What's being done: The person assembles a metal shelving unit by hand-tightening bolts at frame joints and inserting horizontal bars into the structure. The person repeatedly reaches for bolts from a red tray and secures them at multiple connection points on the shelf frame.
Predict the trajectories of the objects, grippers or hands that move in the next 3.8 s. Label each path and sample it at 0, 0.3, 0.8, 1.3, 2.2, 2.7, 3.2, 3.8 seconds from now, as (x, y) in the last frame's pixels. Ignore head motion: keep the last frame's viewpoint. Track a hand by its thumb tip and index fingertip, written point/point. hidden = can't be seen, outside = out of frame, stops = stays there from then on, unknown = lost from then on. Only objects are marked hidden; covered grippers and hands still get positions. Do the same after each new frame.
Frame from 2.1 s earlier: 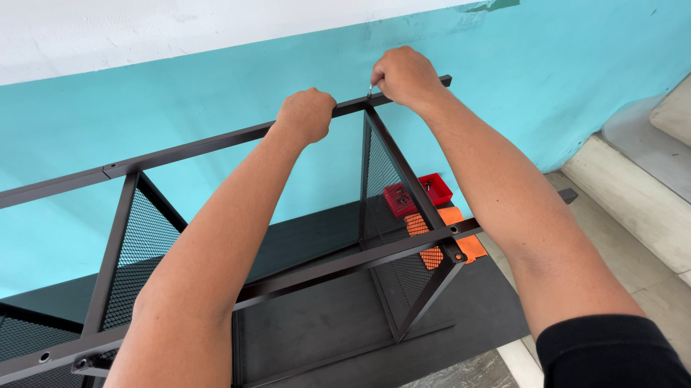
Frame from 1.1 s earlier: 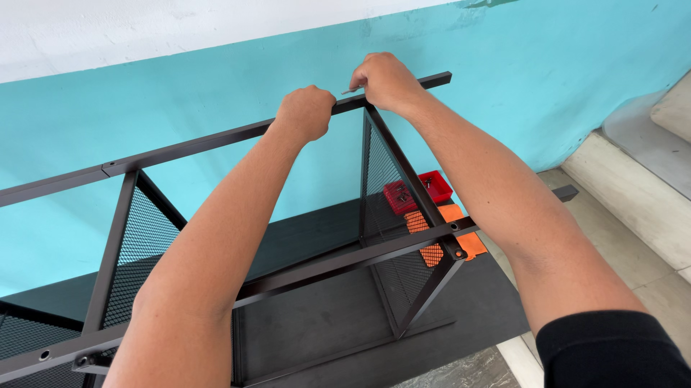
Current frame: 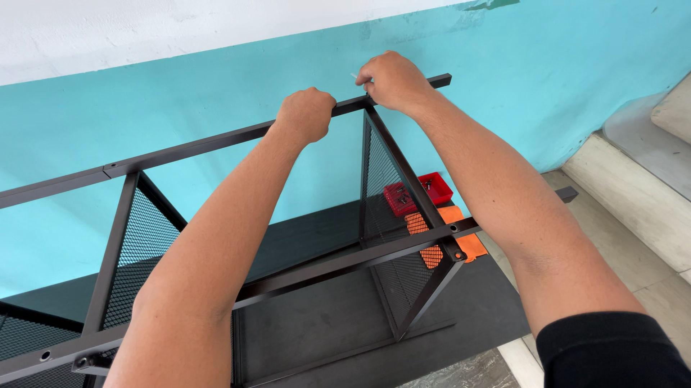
small silver hex key: (356, 78) (354, 81) (358, 95) (371, 87) (361, 83) (355, 95) (367, 87) (352, 79)
right hand: (368, 85)/(360, 83) (367, 84)/(355, 76) (370, 92)/(362, 94) (385, 82)/(378, 82) (364, 83)/(355, 73) (365, 91)/(356, 97) (377, 82)/(372, 84) (365, 83)/(353, 77)

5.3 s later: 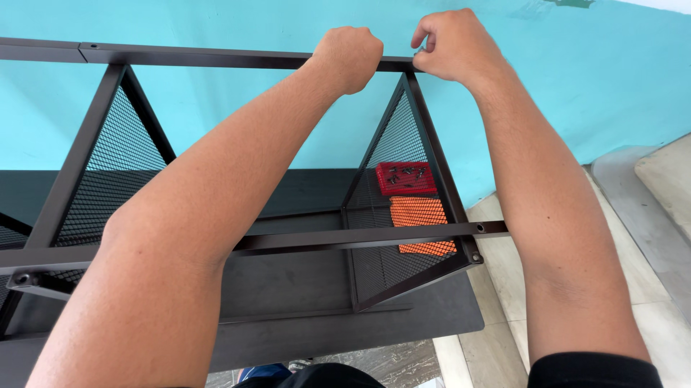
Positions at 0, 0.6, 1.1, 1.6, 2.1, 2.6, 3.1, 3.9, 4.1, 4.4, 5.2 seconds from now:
small silver hex key: (420, 48) (420, 47) (406, 35) (419, 45) (432, 54) (432, 49) (406, 53) (431, 51) (436, 51) (432, 50) (426, 48)
small black bolt: hidden (413, 56) (417, 58) (421, 59) stops
black metal shelving unit with mesh shelves: (248, 189) (233, 193) (253, 183) stops
right hand: (426, 59)/(418, 45) (437, 48)/(427, 43) (416, 46)/(410, 34) (416, 57)/(413, 56) (443, 66)/(432, 51) (444, 45)/(442, 47) (421, 50)/(408, 48) (433, 61)/(434, 46) (448, 54)/(442, 47) (443, 47)/(439, 45) (428, 54)/(425, 54)

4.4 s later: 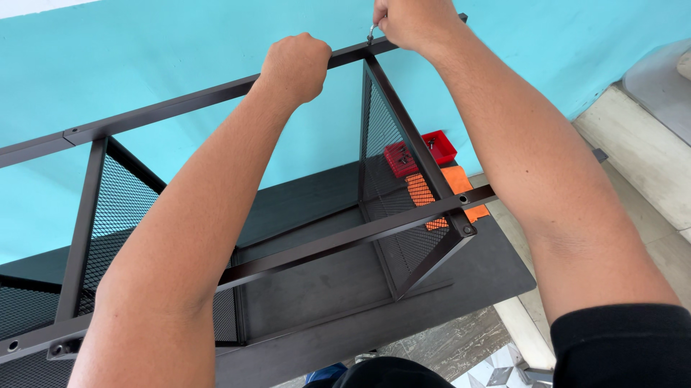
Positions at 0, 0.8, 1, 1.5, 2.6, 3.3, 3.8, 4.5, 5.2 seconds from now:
small silver hex key: (373, 28) (363, 29) (366, 28) (372, 28) hidden (370, 32) (368, 34) (362, 48) (371, 24)
right hand: (381, 21)/(378, 20) (367, 35)/(364, 35) (371, 38)/(368, 37) (380, 22)/(376, 22) (351, 37)/(360, 37) (374, 26)/(370, 24) (369, 25)/(370, 27) (372, 32)/(363, 41) (371, 27)/(370, 28)

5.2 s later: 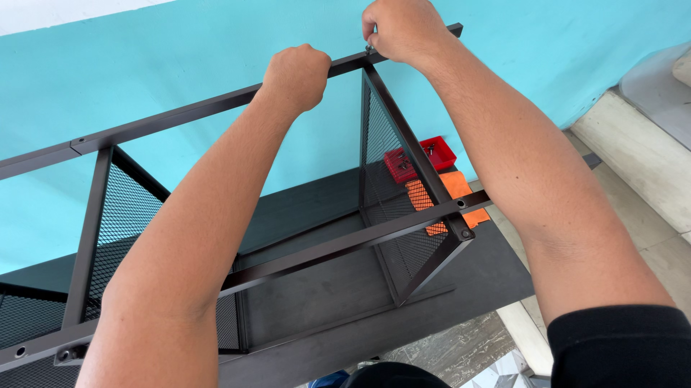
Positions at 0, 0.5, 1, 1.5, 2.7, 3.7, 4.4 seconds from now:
small silver hex key: (374, 32) (342, 39) (356, 35) (370, 31) (372, 31) outside (400, 24)
small black bolt: (368, 50) (368, 50) (367, 50) (367, 50) (368, 44) (364, 4) (382, 34)
black metal shelving unit with mesh shelves: (250, 218) (251, 218) (250, 217) (248, 216) (251, 216) (248, 211) (230, 238)
left hand: (307, 80)/(310, 82) (307, 80)/(311, 82) (305, 81)/(309, 83) (304, 81)/(308, 83) (307, 79)/(309, 83) (301, 75)/(310, 76) (290, 73)/(297, 55)
right hand: (374, 35)/(373, 37) (367, 38)/(361, 40) (378, 45)/(369, 51) (380, 31)/(369, 31) (373, 28)/(370, 31) outside (397, 31)/(390, 22)

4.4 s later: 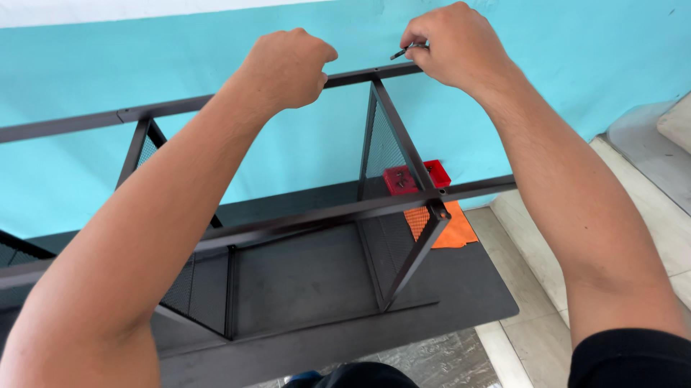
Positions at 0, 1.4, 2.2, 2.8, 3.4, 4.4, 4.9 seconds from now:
small silver hex key: (415, 45) (469, 354) (481, 285) (436, 201) (442, 246) (449, 236) (449, 236)
small black bolt: (397, 54) (471, 351) (483, 266) (436, 187) (437, 170) (437, 170) hidden
left hand: (315, 75)/(323, 61) (448, 377)/(443, 348) (471, 273)/(470, 270) (434, 271)/(434, 267) (429, 276)/(430, 279) (440, 283)/(439, 276) (443, 307)/(438, 287)
right hand: (411, 51)/(407, 43) (475, 353)/(473, 339) (479, 276)/(473, 272) (436, 192)/(435, 194) (446, 237)/(444, 237) (451, 257)/(443, 252) (470, 276)/(445, 264)

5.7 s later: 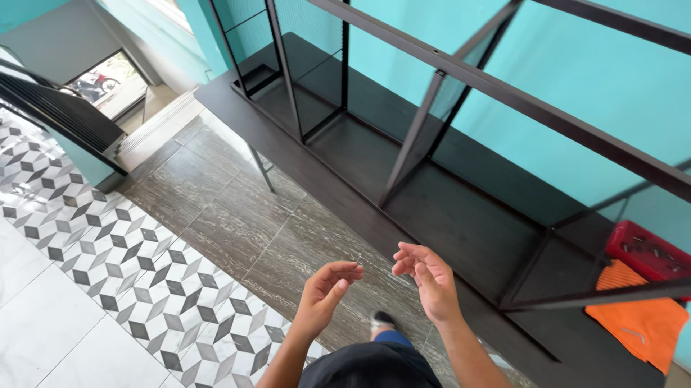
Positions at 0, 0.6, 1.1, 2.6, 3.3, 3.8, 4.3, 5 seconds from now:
black metal shelving unit with mesh shelves: (453, 135) (453, 135) (453, 135) (395, 79) (391, 84) (394, 86) (395, 85) (401, 88)
left hand: (349, 280)/(356, 265) (327, 238)/(333, 225) (298, 105)/(298, 84) outside outside outside outside outside
right hand: (421, 264)/(402, 245) (378, 203)/(359, 192) (339, 139)/(330, 131) (303, 3)/outside outside (308, 6)/(327, 2) outside (330, 3)/outside

